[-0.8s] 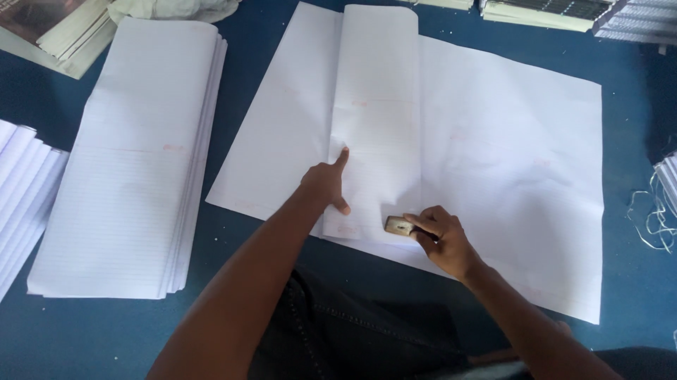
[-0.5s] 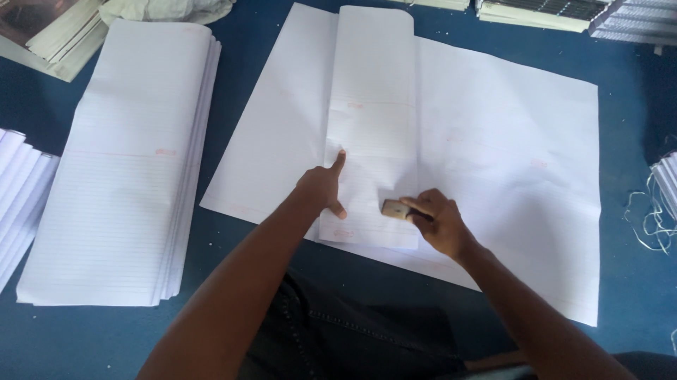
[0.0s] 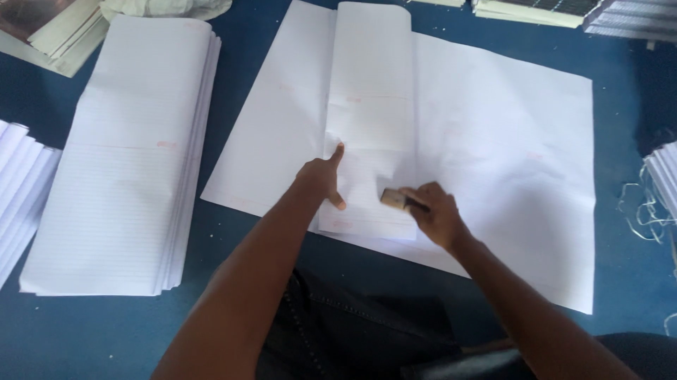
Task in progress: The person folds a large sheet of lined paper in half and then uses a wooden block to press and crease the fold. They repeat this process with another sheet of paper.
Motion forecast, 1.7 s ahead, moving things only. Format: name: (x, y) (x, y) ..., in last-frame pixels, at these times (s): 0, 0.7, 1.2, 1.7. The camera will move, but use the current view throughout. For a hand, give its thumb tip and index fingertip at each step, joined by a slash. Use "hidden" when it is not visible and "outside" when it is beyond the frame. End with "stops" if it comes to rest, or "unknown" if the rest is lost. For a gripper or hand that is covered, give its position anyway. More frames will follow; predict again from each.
wooden block: (397, 199) (399, 189) (400, 157) (396, 168)
left hand: (338, 211)/(338, 146) (362, 132)/(346, 124) (335, 106)/(324, 110) (340, 107)/(330, 102)
right hand: (409, 210)/(401, 189) (410, 201)/(403, 179) (407, 166)/(404, 148) (406, 176)/(402, 161)

